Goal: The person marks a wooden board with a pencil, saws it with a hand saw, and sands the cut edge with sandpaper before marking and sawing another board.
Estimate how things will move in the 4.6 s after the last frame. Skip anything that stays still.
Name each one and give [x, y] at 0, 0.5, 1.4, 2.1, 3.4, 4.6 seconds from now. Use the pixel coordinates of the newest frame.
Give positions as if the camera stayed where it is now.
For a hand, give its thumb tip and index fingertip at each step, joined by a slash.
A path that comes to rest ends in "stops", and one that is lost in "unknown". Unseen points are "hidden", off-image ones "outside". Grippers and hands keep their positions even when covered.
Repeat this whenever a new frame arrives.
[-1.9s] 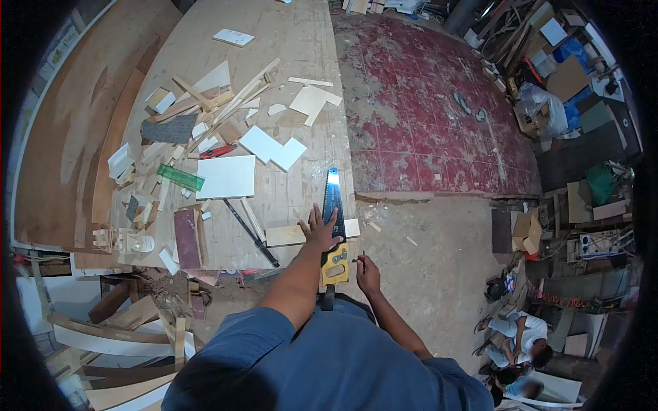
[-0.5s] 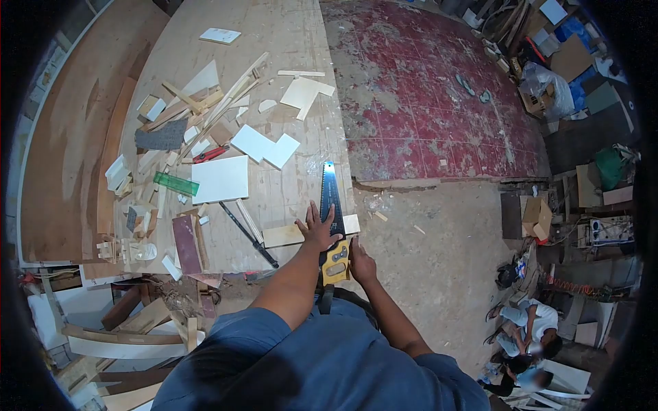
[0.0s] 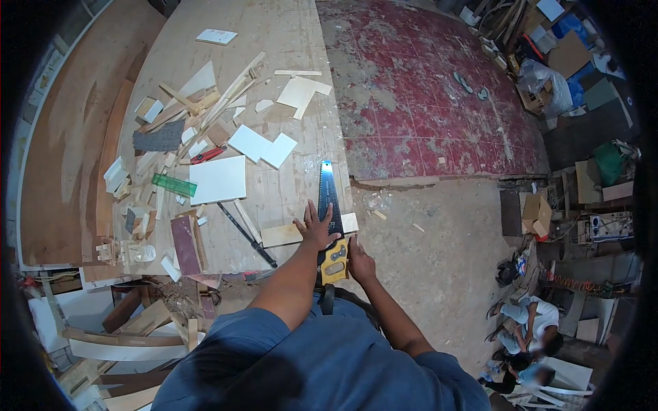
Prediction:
hand saw with yellow handle: hidden hidden hidden hidden [332, 222] [344, 228]
right hand: [350, 259]/[356, 234] [351, 259]/[354, 237] [351, 261]/[355, 234] [350, 259]/[356, 235] [340, 270]/[351, 263] [349, 271]/[347, 270]

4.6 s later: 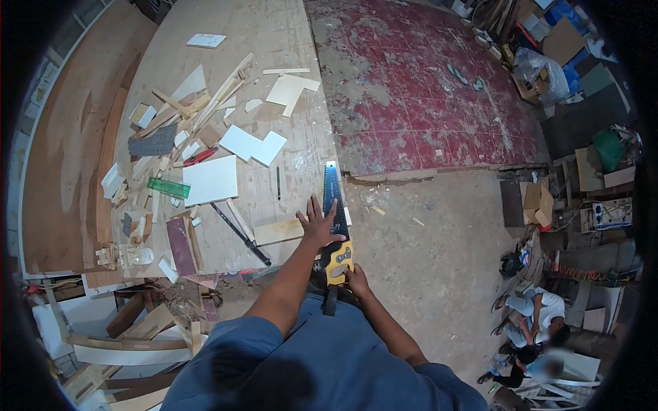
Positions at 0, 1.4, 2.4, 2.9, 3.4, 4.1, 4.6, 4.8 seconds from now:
right hand: [344, 267]/[343, 266] [346, 267]/[344, 267] [346, 269]/[344, 268] [347, 269]/[345, 268] [348, 270]/[346, 268] [347, 270]/[346, 270] [293, 197]/[291, 190] [282, 187]/[280, 184]

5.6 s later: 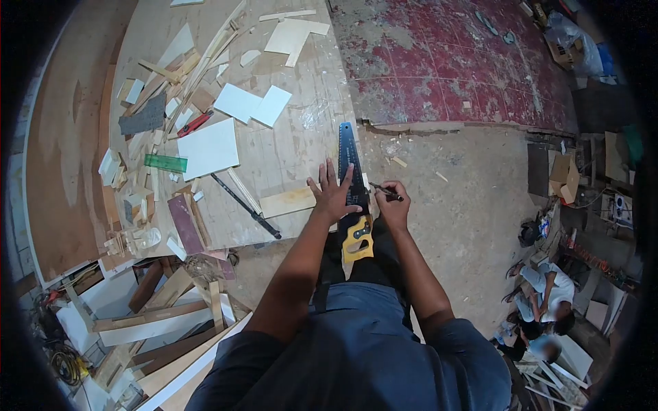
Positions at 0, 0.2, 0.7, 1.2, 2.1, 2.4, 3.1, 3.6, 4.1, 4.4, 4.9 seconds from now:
dark pencil: [386, 190] [379, 188] [375, 187] [374, 187] [375, 186] [374, 186] [373, 186] [375, 194] [381, 213] [374, 208] [253, 170]
right hand: [379, 191]/[382, 187] [374, 185]/[379, 182] [371, 184]/[375, 181] [371, 183]/[376, 181] [371, 183]/[375, 181] [371, 183]/[376, 181] [371, 182]/[375, 181] [373, 192]/[377, 188] [379, 211]/[384, 208] [368, 207]/[372, 203] [359, 209]/[378, 188]

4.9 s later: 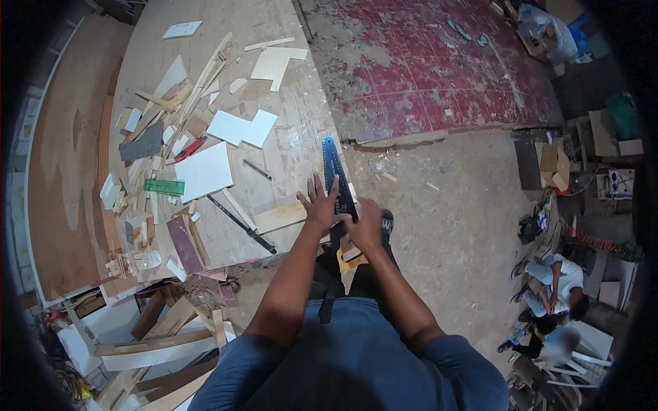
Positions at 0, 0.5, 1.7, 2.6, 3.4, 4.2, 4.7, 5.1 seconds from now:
hand saw with yellow handle: [343, 200] [360, 198] [397, 218] [362, 208] [370, 227] [374, 243] stops
pale rectangular wooden board: [303, 210] [302, 209] [315, 206] stops
left hand: [349, 213]/[335, 176] [346, 205]/[322, 176] [345, 179]/[334, 158] stops
right hand: [347, 215]/[363, 193] [370, 247]/[368, 240] [405, 249]/[403, 252] [366, 258]/[372, 259] [377, 283]/[384, 288] [382, 299]/[390, 301] stops

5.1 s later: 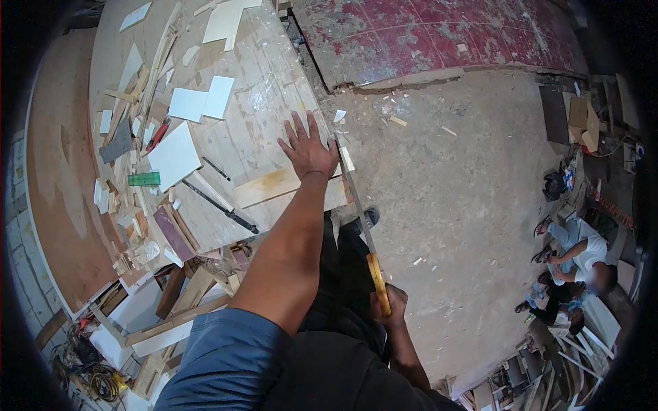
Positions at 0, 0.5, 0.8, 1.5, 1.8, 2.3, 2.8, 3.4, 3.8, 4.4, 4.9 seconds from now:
hand saw with yellow handle: [364, 224] [362, 219] [361, 219] [361, 223] [364, 226] [362, 228] [367, 231] [366, 227] [368, 232] [358, 206] [359, 212]
right hand: [372, 294]/[380, 298] [374, 290]/[380, 293] [371, 292]/[377, 294] [369, 295]/[377, 301] [373, 298]/[381, 300] [370, 305]/[378, 307] [376, 300]/[384, 302] [374, 299]/[381, 302] [375, 304]/[382, 304] [365, 270]/[372, 274] [366, 278]/[373, 281]

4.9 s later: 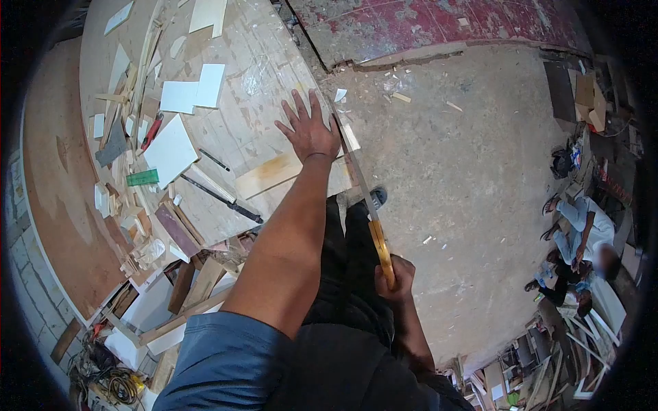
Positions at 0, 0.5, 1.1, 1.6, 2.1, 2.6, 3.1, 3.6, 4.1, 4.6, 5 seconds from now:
hand saw with yellow handle: [367, 196] [371, 200] [371, 192] [371, 193] [373, 202] [370, 188] [365, 182] [372, 166] [372, 161] [360, 175] [362, 182]
right hand: [378, 267]/[385, 269] [384, 276]/[391, 275] [381, 278]/[393, 281] [391, 268]/[398, 269] [389, 274]/[398, 273] [388, 266]/[397, 268] [377, 261]/[386, 263] [391, 234]/[391, 241] [383, 242]/[389, 246] [375, 256]/[382, 258] [376, 262]/[384, 267]

